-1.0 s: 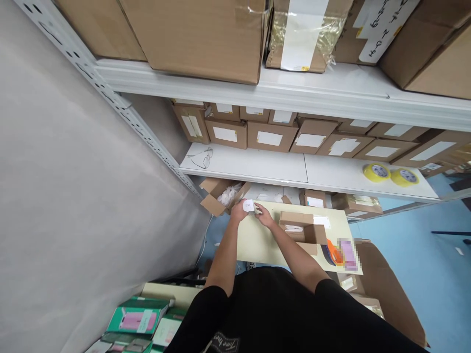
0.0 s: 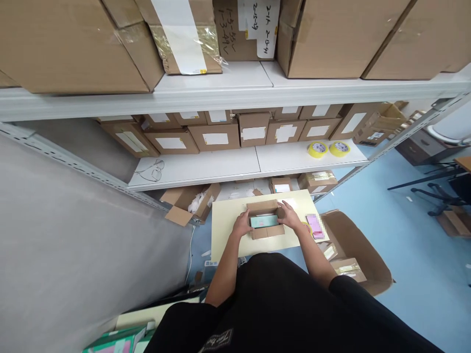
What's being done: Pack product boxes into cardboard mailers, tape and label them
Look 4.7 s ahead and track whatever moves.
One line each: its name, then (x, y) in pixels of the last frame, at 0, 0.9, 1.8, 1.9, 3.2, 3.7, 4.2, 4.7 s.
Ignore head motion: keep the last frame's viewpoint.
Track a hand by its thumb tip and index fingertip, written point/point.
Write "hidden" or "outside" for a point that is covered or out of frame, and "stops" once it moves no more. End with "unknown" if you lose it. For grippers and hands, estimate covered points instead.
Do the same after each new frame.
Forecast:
brown cardboard mailer box: (265, 219) (274, 224) outside outside outside outside outside (263, 256)
mint green product box: (264, 221) (270, 228) outside outside outside outside (246, 350) (260, 254)
left hand: (253, 231)/(249, 210) (264, 239)/(263, 237) outside outside outside outside outside (253, 268)/(256, 265)
right hand: (278, 221)/(276, 203) (285, 228)/(280, 211) outside outside outside outside (253, 352)/(235, 342) (272, 246)/(267, 232)

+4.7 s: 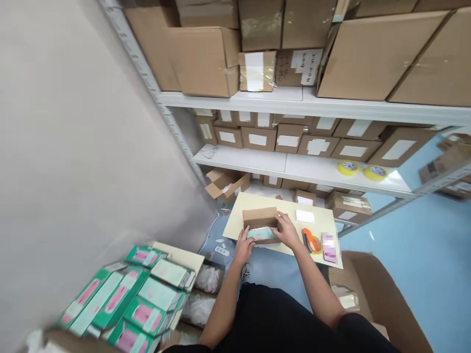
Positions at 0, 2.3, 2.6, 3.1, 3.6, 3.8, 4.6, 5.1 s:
brown cardboard mailer box: (261, 226) (273, 218) (274, 218) (272, 218) (273, 216) (273, 217) (269, 217) (268, 218)
mint green product box: (261, 233) (272, 218) (272, 218) (272, 218) hidden hidden hidden hidden
left hand: (252, 244)/(255, 244) (254, 209)/(255, 207) (262, 218)/(265, 215) (253, 229)/(260, 218) (259, 217)/(259, 211) (262, 216)/(264, 201) (265, 212)/(259, 204) (264, 211)/(258, 209)
right hand: (273, 228)/(272, 216) (289, 227)/(291, 226) (288, 227)/(292, 225) (272, 229)/(279, 222) (282, 224)/(287, 224) (282, 226)/(290, 224) (307, 230)/(311, 223) (301, 241)/(305, 237)

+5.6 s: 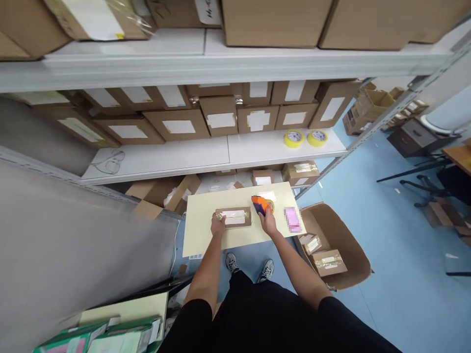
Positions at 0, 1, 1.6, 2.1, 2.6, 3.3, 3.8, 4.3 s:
brown cardboard mailer box: (234, 217) (227, 221) (227, 221) (227, 221) (228, 219) (249, 217) (243, 216) (215, 220)
orange and blue tape dispenser: (262, 205) (234, 216) (246, 216) (239, 215) (239, 215) (259, 213) (280, 213) (224, 216)
left hand: (223, 216)/(216, 213) (228, 205)/(229, 207) (205, 208)/(208, 211) (208, 217)/(210, 221) (215, 215)/(215, 217) (237, 214)/(232, 212) (231, 214)/(230, 212) (205, 210)/(211, 212)
right hand: (260, 213)/(263, 208) (236, 221)/(239, 214) (247, 217)/(254, 216) (239, 217)/(248, 216) (239, 216)/(248, 215) (257, 216)/(265, 211) (278, 214)/(289, 213) (222, 217)/(235, 212)

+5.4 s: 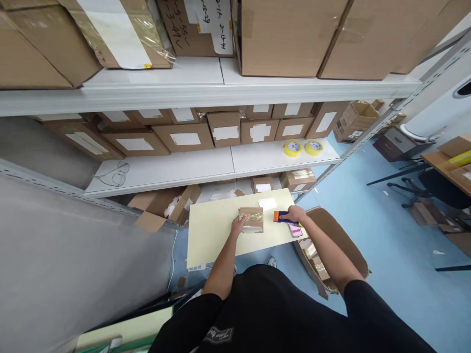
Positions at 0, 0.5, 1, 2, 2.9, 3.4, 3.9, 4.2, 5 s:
brown cardboard mailer box: (252, 220) (249, 221) (247, 222) (236, 216) (225, 219) (226, 220) (226, 219) (227, 219) (237, 215)
orange and blue tape dispenser: (283, 217) (236, 220) (249, 219) (250, 214) (259, 211) (256, 220) (271, 223) stops
right hand: (281, 217)/(290, 216) (233, 222)/(243, 218) (244, 222)/(253, 217) (247, 216)/(257, 214) (258, 215)/(265, 208) (254, 221)/(258, 221) (246, 217)/(245, 217) (236, 216)/(233, 216) (251, 222)/(248, 221)

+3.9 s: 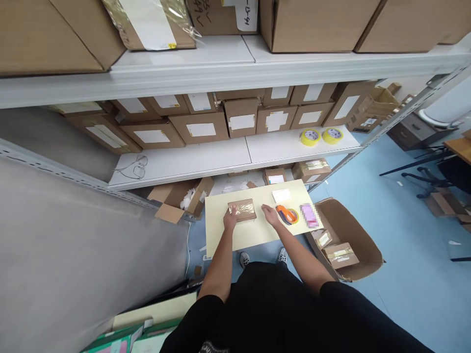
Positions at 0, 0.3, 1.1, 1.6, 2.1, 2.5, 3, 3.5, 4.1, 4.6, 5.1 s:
brown cardboard mailer box: (242, 210) (243, 210) (253, 206) stops
white shipping label: (282, 196) (282, 196) (282, 196) (280, 193) (278, 195) (283, 193) (292, 190) (302, 185) (266, 196) (244, 190) (246, 190)
strip of white labels: hidden hidden hidden hidden hidden hidden (275, 199) (275, 190) (290, 193) stops
right hand: (263, 207)/(261, 207) (254, 206)/(249, 206) (268, 213)/(264, 212) (290, 193)/(288, 186) (285, 201)/(283, 195) (286, 195)/(288, 188) (304, 185)/(304, 189) (316, 183)/(314, 184) (275, 189)/(271, 182) (263, 200)/(262, 202) (265, 199)/(264, 202)

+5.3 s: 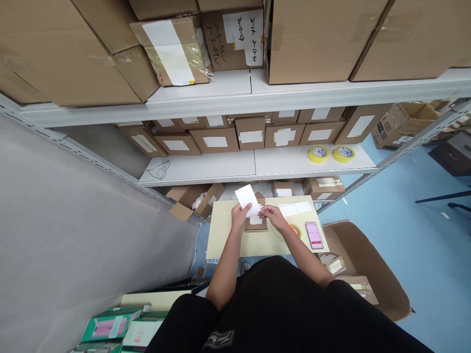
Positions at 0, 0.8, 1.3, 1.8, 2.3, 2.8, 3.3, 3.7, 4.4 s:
white shipping label: (247, 200) (270, 203) (262, 197) (224, 198) (175, 221) (212, 207) (252, 213) (253, 214) (255, 216)
translucent label backing paper: hidden hidden (287, 199) (246, 204) (192, 201) hidden hidden hidden hidden
left hand: (252, 203)/(251, 204) (268, 204)/(269, 206) (257, 197)/(256, 202) (217, 203)/(219, 204) (171, 224)/(177, 225) (218, 217)/(218, 220) (244, 217)/(241, 218) (244, 223)/(244, 223) (246, 225)/(246, 226)
right hand: (260, 210)/(260, 213) (273, 207)/(273, 210) (297, 201)/(299, 205) (246, 203)/(249, 201) (193, 201)/(197, 199) (219, 211)/(222, 216) (253, 219)/(257, 219) (254, 223)/(257, 220) (257, 226)/(258, 222)

